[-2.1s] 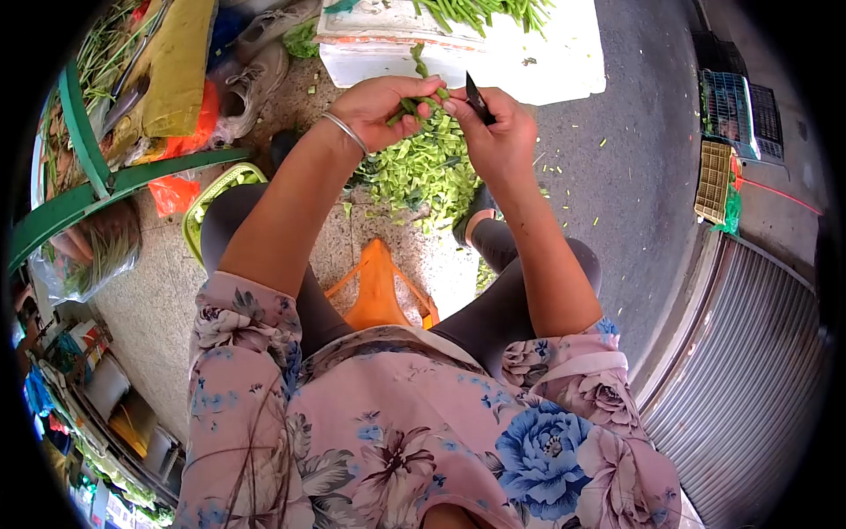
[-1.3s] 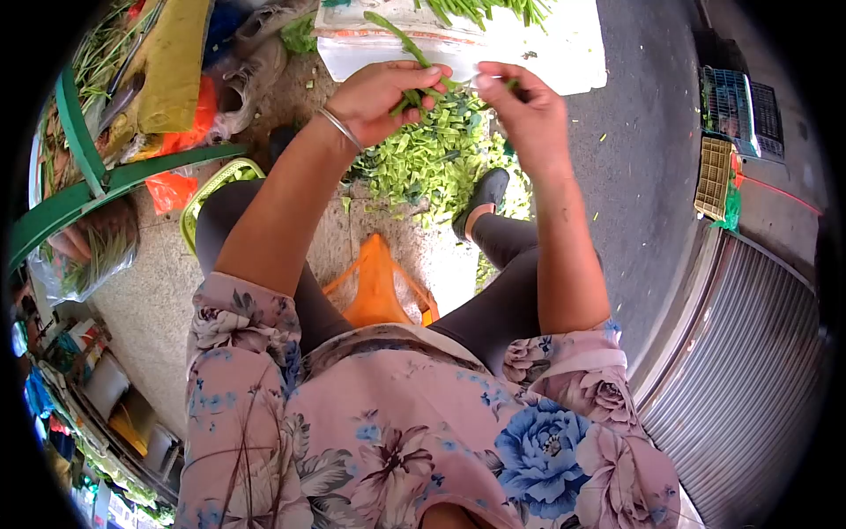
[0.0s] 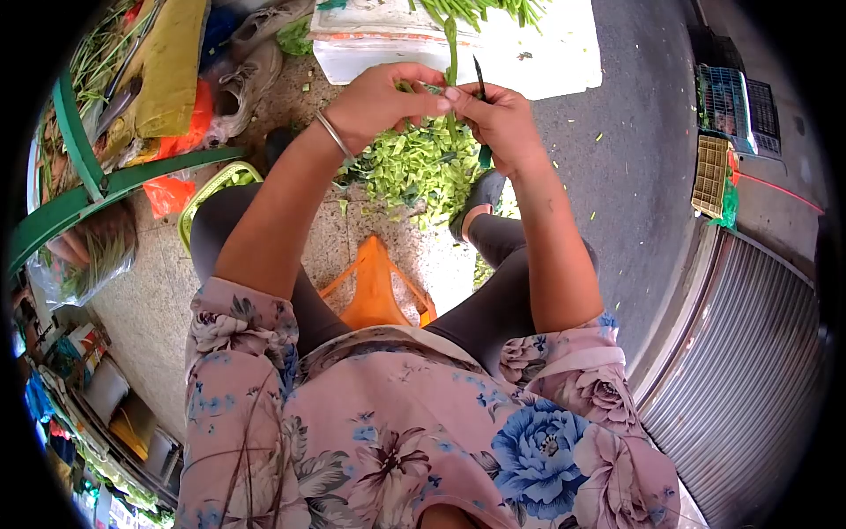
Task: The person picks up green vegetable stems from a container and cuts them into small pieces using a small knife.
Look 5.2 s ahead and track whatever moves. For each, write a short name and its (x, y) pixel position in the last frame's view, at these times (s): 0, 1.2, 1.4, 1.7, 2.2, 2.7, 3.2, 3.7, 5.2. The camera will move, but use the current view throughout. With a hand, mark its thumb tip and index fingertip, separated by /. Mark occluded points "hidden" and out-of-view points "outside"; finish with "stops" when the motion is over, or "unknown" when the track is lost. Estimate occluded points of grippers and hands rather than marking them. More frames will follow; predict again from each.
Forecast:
small knife with teal handle: (482, 103) (477, 95) (476, 98) (555, 93) (508, 102) (468, 95) (544, 99) (449, 88) (467, 113)
green vegetable stem: (451, 73) (424, 76) (429, 82) (431, 87) (412, 92) (420, 108) (413, 91) (406, 82) (417, 59)
left hand: (447, 101)/(445, 85) (427, 61)/(430, 70) (436, 75)/(433, 82) (443, 92)/(437, 97) (425, 71)/(433, 88) (418, 72)/(435, 85) (419, 63)/(432, 74) (412, 49)/(421, 65) (428, 57)/(425, 70)
right hand: (451, 92)/(447, 97) (443, 98)/(449, 93) (447, 97)/(453, 92) (529, 66)/(533, 67) (480, 76)/(477, 84) (436, 95)/(432, 90) (517, 75)/(520, 85) (437, 100)/(436, 61) (452, 84)/(442, 71)

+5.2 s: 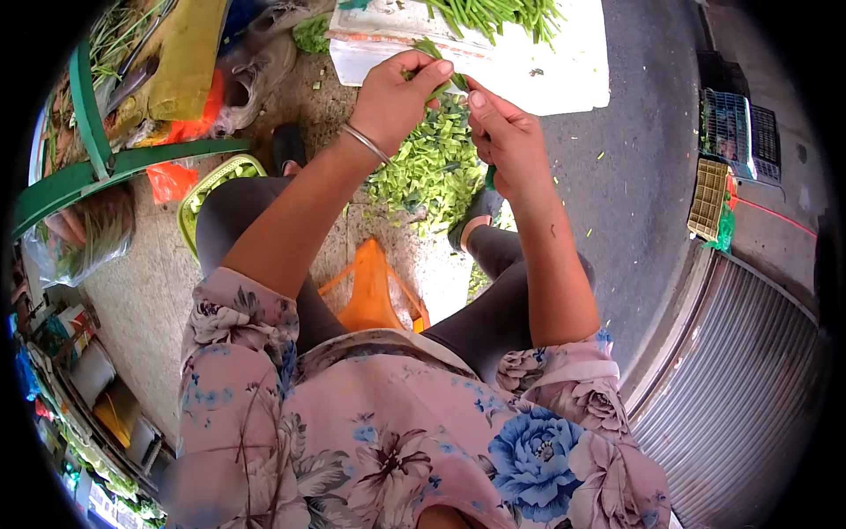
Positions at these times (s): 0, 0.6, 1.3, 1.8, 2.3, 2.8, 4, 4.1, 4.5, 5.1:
small knife with teal handle: (484, 127) (489, 101) (509, 100) (504, 94) (494, 98) (492, 96) (516, 82) (521, 84) (535, 84) (563, 94)
green vegetable stem: (440, 69) (450, 69) (458, 100) (433, 98) (419, 89) (413, 84) (395, 197) (387, 201) (391, 122) (377, 20)
left hand: (451, 68)/(446, 81) (457, 87)/(451, 94) (468, 102)/(471, 115) (444, 79)/(455, 94) (428, 76)/(438, 79) (420, 70)/(431, 73) (412, 157)/(411, 167) (408, 161)/(406, 168) (410, 93)/(408, 100) (381, 4)/(383, 10)
right hand: (473, 97)/(462, 83) (489, 90)/(484, 70) (497, 94)/(492, 78) (505, 89)/(499, 83) (494, 95)/(490, 88) (482, 99)/(484, 84) (503, 73)/(499, 59) (511, 76)/(502, 71) (525, 77)/(515, 69) (549, 76)/(538, 68)

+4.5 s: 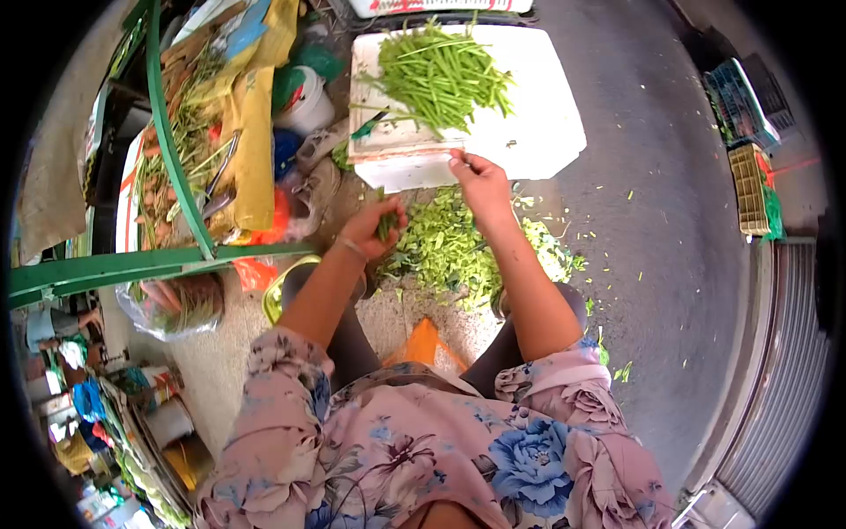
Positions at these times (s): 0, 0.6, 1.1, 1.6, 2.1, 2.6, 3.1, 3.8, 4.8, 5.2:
small knife with teal handle: (465, 163) (489, 160) (488, 155) (484, 153) (480, 153) (467, 177) (401, 173) (438, 176) (405, 176) (421, 171)
green vegetable stem: (386, 220) (379, 143) (379, 137) (373, 130) stops
green vegetable stem: hidden hidden hidden hidden (422, 114) (377, 95) (386, 132) (398, 132) (390, 135) (398, 136)
left hand: (394, 197)/(394, 202) (377, 129)/(381, 134) (377, 151)/(375, 144) (408, 114)/(406, 120) (424, 107)/(422, 117) (379, 94)/(382, 100) (382, 126)/(393, 130) (393, 136)/(403, 140) (386, 127)/(399, 126) (394, 132)/(408, 133)
right hand: (452, 162)/(450, 158) (472, 152)/(470, 148) (471, 148)/(469, 145) (467, 145)/(466, 141) (463, 150)/(462, 145) (467, 131)/(459, 130) (400, 183)/(400, 156) (433, 151)/(426, 142) (403, 186)/(405, 160) (420, 172)/(417, 159)

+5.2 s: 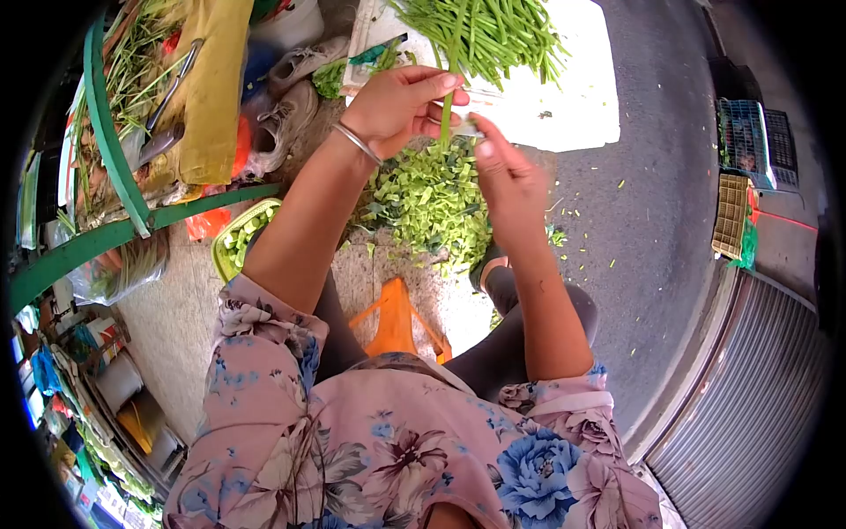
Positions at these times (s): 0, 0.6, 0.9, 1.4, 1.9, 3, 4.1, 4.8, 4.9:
small knife with teal handle: (478, 143) (493, 148) (468, 139) (466, 144) (632, 180) (631, 179) (531, 161) (532, 167) (520, 166)
green vegetable stem: (451, 82) (428, 67) (441, 68) (442, 72) (424, 63) (441, 73) (506, 134) (514, 145) (489, 132)
left hand: (450, 77)/(462, 81) (425, 64)/(441, 69) (439, 66)/(455, 70) (445, 74)/(459, 76) (429, 74)/(441, 73) (443, 100)/(454, 97) (487, 143)/(480, 140) (447, 96)/(451, 99) (482, 121)/(485, 129)
right hand: (480, 146)/(474, 123) (492, 156)/(491, 133) (467, 157)/(470, 126) (467, 157)/(466, 130) (659, 161)/(647, 153) (660, 158)/(645, 154) (527, 125)/(524, 139) (520, 136)/(508, 146) (504, 138)/(491, 149)

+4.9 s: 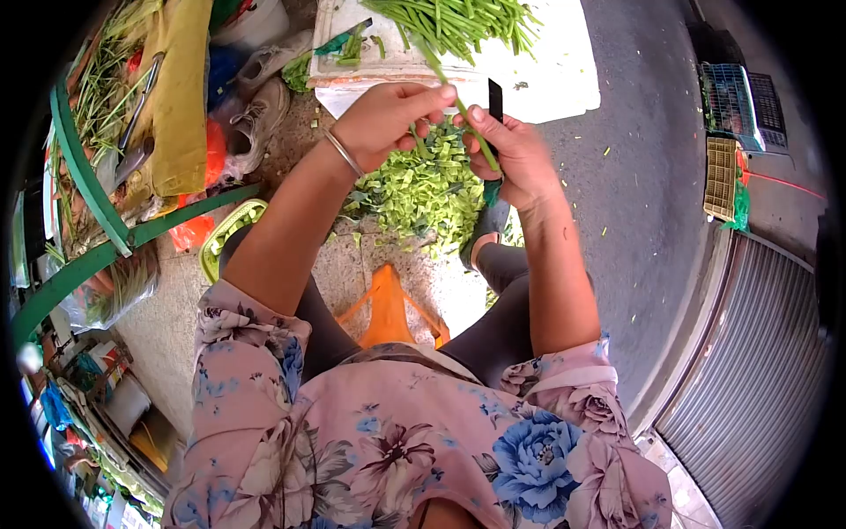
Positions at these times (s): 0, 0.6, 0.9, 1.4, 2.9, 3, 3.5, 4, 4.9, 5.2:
small knife with teal handle: (494, 138) (496, 137) (492, 137) (559, 136) (496, 132) (484, 130) (482, 127) (465, 141) (471, 131) (446, 149)
green vegetable stem: (459, 106) (446, 92) (456, 119) (408, 63) (409, 72) (416, 76) (417, 85) (423, 116) (411, 93) (414, 111)
left hand: (450, 95)/(454, 103) (454, 97)/(456, 89) (451, 107)/(467, 98) (444, 83)/(441, 88) (425, 87)/(435, 84) (429, 86)/(437, 84) (430, 90)/(437, 91) (425, 100)/(440, 106) (409, 87)/(423, 84) (417, 103)/(424, 97)
right hand: (474, 110)/(463, 123) (470, 117)/(461, 119) (473, 107)/(464, 113) (574, 99)/(562, 99) (459, 114)/(458, 120) (446, 115)/(448, 122) (448, 119)/(452, 123) (429, 141)/(436, 140) (426, 129)/(427, 128) (422, 154)/(434, 152)

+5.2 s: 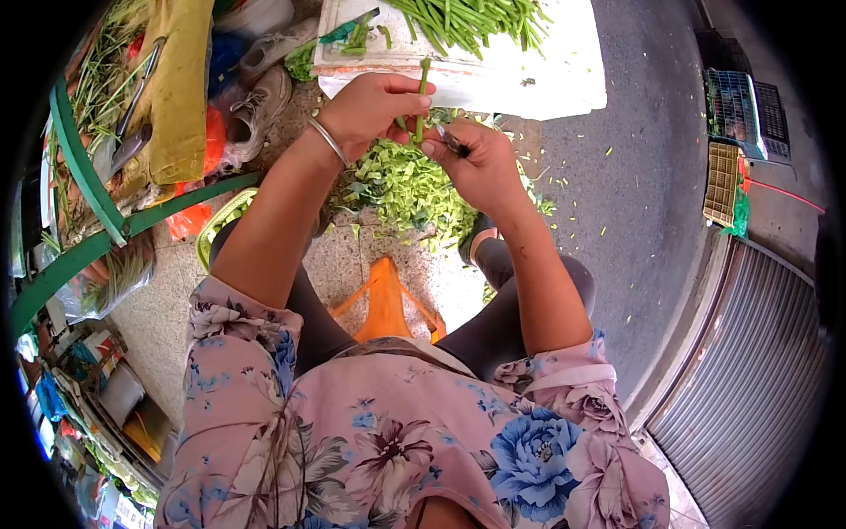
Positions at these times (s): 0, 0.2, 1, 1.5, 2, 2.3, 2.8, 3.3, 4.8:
small knife with teal handle: (453, 143) (460, 145) (543, 123) (477, 128) (488, 118) (484, 120) (496, 133) (498, 122) (505, 119)
green vegetable stem: (422, 103) (424, 103) (429, 107) (433, 119) (445, 96) (444, 96) (462, 114) (444, 120) (371, 32)
left hand: (425, 95)/(432, 90) (426, 111)/(437, 104) (430, 119)/(428, 103) (438, 122)/(425, 98) (448, 86)/(431, 72) (435, 89)/(429, 74) (412, 84)/(420, 81) (447, 123)/(444, 125) (379, 30)/(369, 32)
right hand: (428, 147)/(440, 145) (433, 153)/(446, 153) (519, 117)/(527, 107) (449, 126)/(449, 112) (459, 91)/(457, 93) (450, 97)/(451, 96) (482, 97)/(471, 98) (456, 107)/(460, 100) (470, 109)/(470, 111)

